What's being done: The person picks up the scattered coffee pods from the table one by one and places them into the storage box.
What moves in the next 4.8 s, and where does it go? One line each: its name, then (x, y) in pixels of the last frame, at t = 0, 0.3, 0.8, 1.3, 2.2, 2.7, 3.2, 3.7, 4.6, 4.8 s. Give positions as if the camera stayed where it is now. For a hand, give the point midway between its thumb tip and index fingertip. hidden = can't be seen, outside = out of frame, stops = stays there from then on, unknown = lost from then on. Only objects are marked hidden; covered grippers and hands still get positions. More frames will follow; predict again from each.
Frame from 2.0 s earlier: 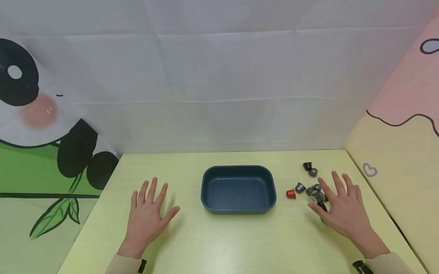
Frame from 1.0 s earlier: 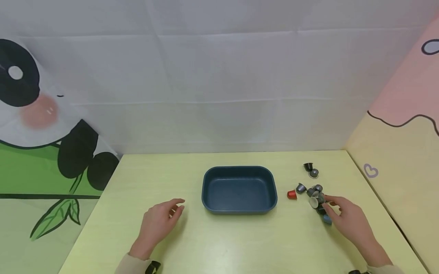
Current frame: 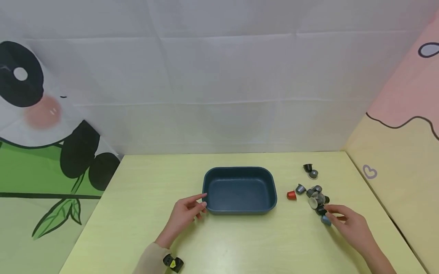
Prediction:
blue coffee pod: (326, 220) (326, 220) (325, 221) (326, 222) (325, 222) (324, 215) (318, 202) (307, 193) (274, 178) (265, 173)
right hand: (318, 210) (318, 211) (316, 214) (315, 220) (316, 222) (314, 215) (308, 202) (297, 194) (264, 178) (255, 174)

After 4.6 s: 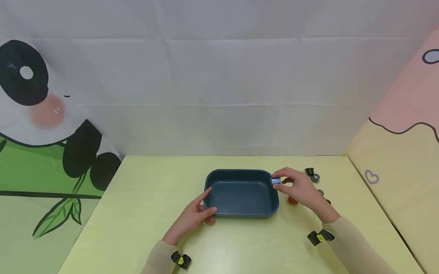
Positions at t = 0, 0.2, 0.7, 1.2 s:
blue coffee pod: (276, 181) (267, 176) (249, 169) (238, 166)
right hand: (266, 181) (257, 176) (240, 169) (230, 164)

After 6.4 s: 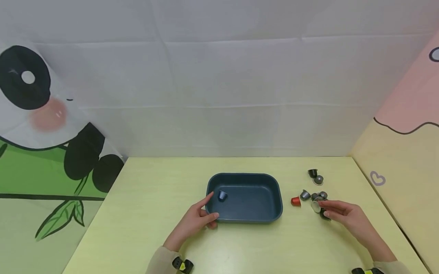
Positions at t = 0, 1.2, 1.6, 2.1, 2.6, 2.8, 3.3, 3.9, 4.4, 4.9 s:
black coffee pod: (324, 215) (325, 217) (326, 217) (327, 214) (323, 208) (318, 206) (299, 193) (276, 181) (259, 177) (244, 174)
right hand: (315, 207) (318, 218) (318, 218) (319, 215) (316, 207) (311, 205) (293, 194) (270, 182) (251, 177) (237, 174)

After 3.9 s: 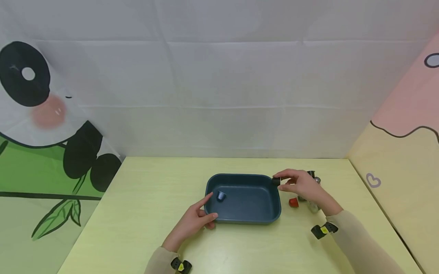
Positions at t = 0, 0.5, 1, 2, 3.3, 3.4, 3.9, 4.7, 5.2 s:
black coffee pod: (276, 181) (258, 178) (244, 175) (232, 172) (227, 191) (227, 193) stops
right hand: (269, 183) (251, 178) (237, 175) (225, 171) (221, 191) (220, 192) (220, 192) (220, 185) (224, 178)

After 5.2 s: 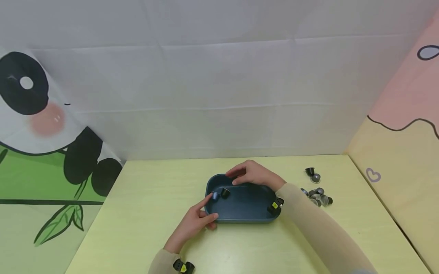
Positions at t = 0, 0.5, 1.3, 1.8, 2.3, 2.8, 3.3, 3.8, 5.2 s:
right hand: (224, 178) (234, 167) (272, 177) (299, 186) (319, 190) (319, 196) (317, 200) (317, 200) (323, 195)

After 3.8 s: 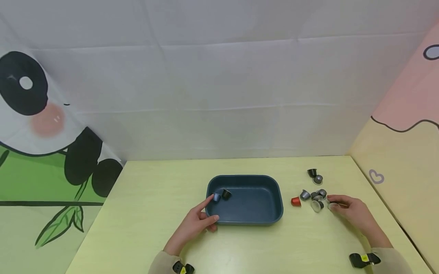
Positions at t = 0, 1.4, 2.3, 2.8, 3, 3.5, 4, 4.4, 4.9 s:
black coffee pod with silver lid: (333, 205) (335, 202) (330, 190) (315, 187) (308, 186) (288, 187) (269, 193) (260, 192) (250, 185)
right hand: (320, 202) (325, 197) (319, 187) (305, 184) (299, 184) (278, 185) (259, 190) (250, 189) (241, 183)

